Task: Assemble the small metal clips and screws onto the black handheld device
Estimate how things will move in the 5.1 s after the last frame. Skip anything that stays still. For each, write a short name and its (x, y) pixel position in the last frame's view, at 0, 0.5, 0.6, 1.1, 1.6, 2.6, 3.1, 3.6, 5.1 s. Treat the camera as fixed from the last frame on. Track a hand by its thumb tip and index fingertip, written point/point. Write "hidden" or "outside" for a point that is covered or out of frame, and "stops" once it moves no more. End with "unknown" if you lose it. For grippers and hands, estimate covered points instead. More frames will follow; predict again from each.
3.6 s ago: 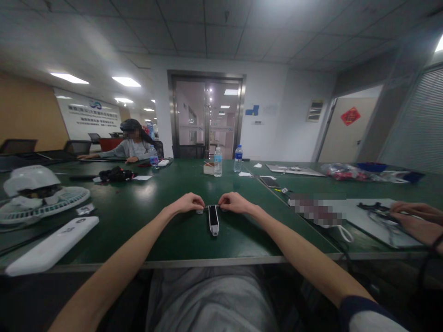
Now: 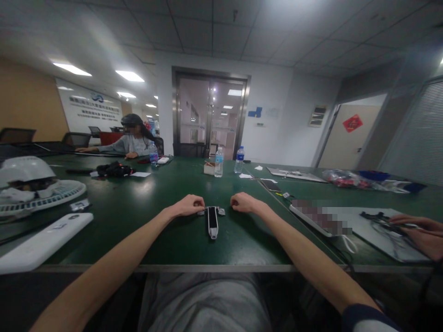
left hand: (205, 209)/(203, 210) (205, 209)/(204, 210) (205, 209)/(204, 210) (205, 209)/(204, 210) (205, 209)/(204, 210) (205, 209)/(204, 209) (205, 209)/(204, 210) (205, 209)/(204, 210) (210, 205)/(211, 201)
right hand: (235, 208)/(233, 207) (223, 207)/(221, 208) (223, 208)/(220, 208) (223, 208)/(220, 208) (222, 208)/(218, 208) (223, 208)/(219, 208) (221, 208)/(219, 206) (221, 209)/(219, 206) (225, 201)/(223, 201)

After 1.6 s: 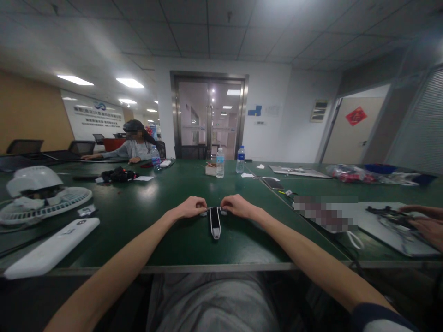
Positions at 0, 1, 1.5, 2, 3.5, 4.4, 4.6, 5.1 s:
left hand: (207, 210)/(207, 211) (208, 210)/(207, 210) (208, 210)/(207, 210) (208, 210)/(207, 211) (212, 206)/(213, 202) (210, 207)/(211, 206) stops

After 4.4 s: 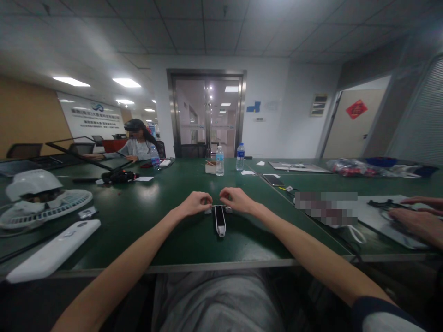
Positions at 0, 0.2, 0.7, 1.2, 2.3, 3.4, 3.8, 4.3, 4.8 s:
right hand: (222, 200)/(220, 198) (229, 203)/(228, 203) (227, 208)/(226, 208) (226, 208)/(226, 207) (231, 207)/(229, 205) (228, 207)/(227, 207) (228, 208)/(227, 206) stops

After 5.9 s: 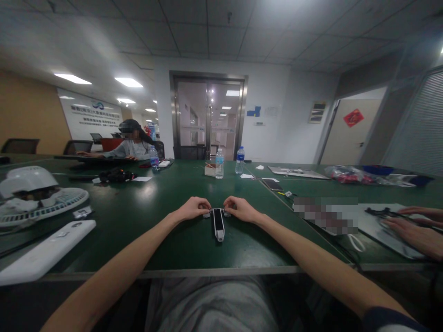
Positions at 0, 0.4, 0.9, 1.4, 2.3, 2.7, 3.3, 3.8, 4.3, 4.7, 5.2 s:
left hand: (210, 212)/(211, 210) (210, 212)/(211, 210) (210, 211)/(211, 210) (211, 212)/(211, 210) (210, 211)/(211, 210) (210, 211)/(211, 210) (210, 211)/(210, 210) (205, 208)/(207, 204) (210, 204)/(212, 201) (217, 205)/(217, 203) (206, 208)/(204, 209)
right hand: (227, 210)/(224, 206) (226, 210)/(226, 211) (225, 210)/(226, 211) (226, 211)/(226, 211) (227, 211)/(225, 210) (226, 211)/(225, 211) (227, 209)/(225, 209) (241, 210)/(240, 208) (228, 204)/(229, 205) (219, 202)/(218, 206) (227, 206)/(228, 207)

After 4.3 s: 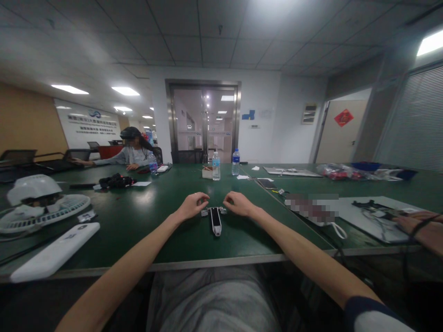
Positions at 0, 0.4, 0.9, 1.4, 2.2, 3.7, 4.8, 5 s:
left hand: (208, 203)/(210, 201) (215, 204)/(215, 202) (204, 208)/(203, 209) stops
right hand: (224, 203)/(226, 204) (216, 201)/(215, 205) (224, 205)/(225, 206) (224, 209)/(223, 210) stops

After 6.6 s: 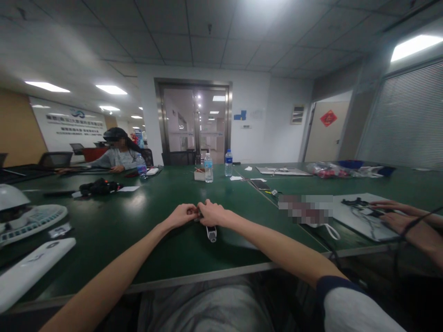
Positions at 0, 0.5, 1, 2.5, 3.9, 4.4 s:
black and silver device with metal clips: (210, 227) hidden hidden hidden (230, 188) (232, 189)
right hand: (201, 221)/(199, 211) (219, 195)/(218, 195) unknown

